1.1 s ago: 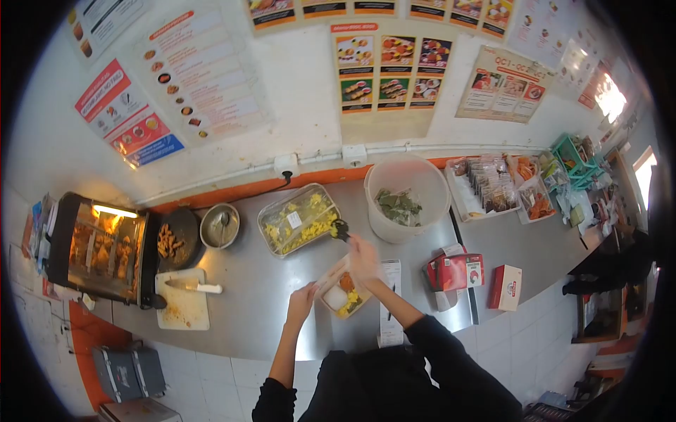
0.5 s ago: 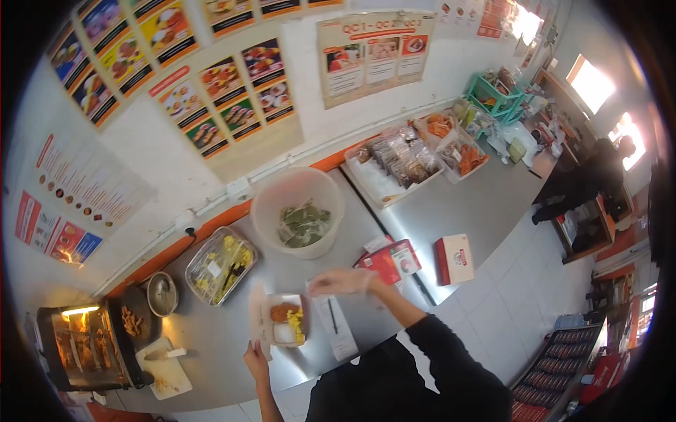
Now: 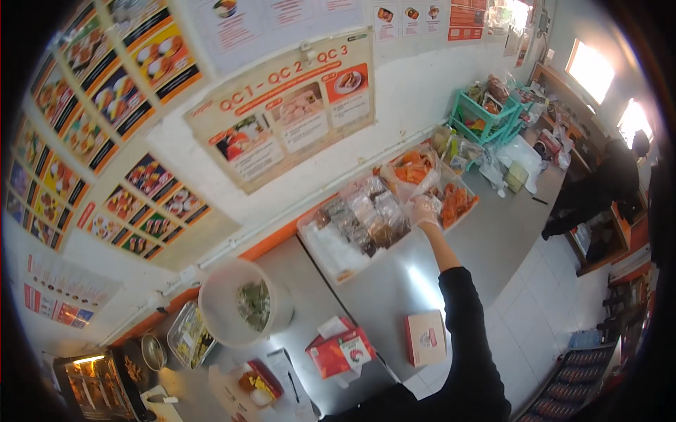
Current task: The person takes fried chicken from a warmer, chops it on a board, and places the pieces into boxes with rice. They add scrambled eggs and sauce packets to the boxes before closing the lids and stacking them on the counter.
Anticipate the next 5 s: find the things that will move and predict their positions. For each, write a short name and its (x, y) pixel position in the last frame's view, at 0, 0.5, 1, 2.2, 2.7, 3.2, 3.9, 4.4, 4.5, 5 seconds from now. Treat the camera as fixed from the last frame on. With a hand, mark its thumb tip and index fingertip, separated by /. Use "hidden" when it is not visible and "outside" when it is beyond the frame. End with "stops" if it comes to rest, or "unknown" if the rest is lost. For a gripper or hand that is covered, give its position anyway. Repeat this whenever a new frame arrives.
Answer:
white and red takeout box: (254, 386) (254, 386) (254, 386) (254, 386) (254, 386) (254, 386) (257, 416) (256, 413) (252, 415) (257, 410)
orange sauce packet: hidden hidden (383, 214) (367, 335) (289, 346) (241, 400) (240, 409) (239, 414) (239, 415) hidden
orange sauce packet: hidden hidden (394, 199) (391, 331) (433, 231) hidden hidden hidden hidden hidden

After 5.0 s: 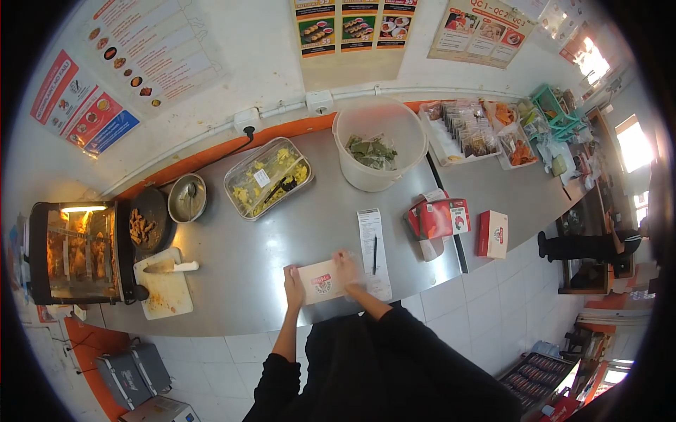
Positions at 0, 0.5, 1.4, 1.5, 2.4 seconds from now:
long white paper receipt: (374, 254) (374, 254) (374, 254) (374, 254) (521, 197)
left hand: (297, 270)/(296, 267) (306, 271)/(300, 271) (177, 188)/(181, 201) (172, 190)/(172, 201) (337, 293)/(317, 273)
right hand: (333, 257)/(336, 253) (324, 275)/(325, 267) (331, 306)/(330, 305) (365, 280)/(373, 274) (529, 213)/(533, 210)

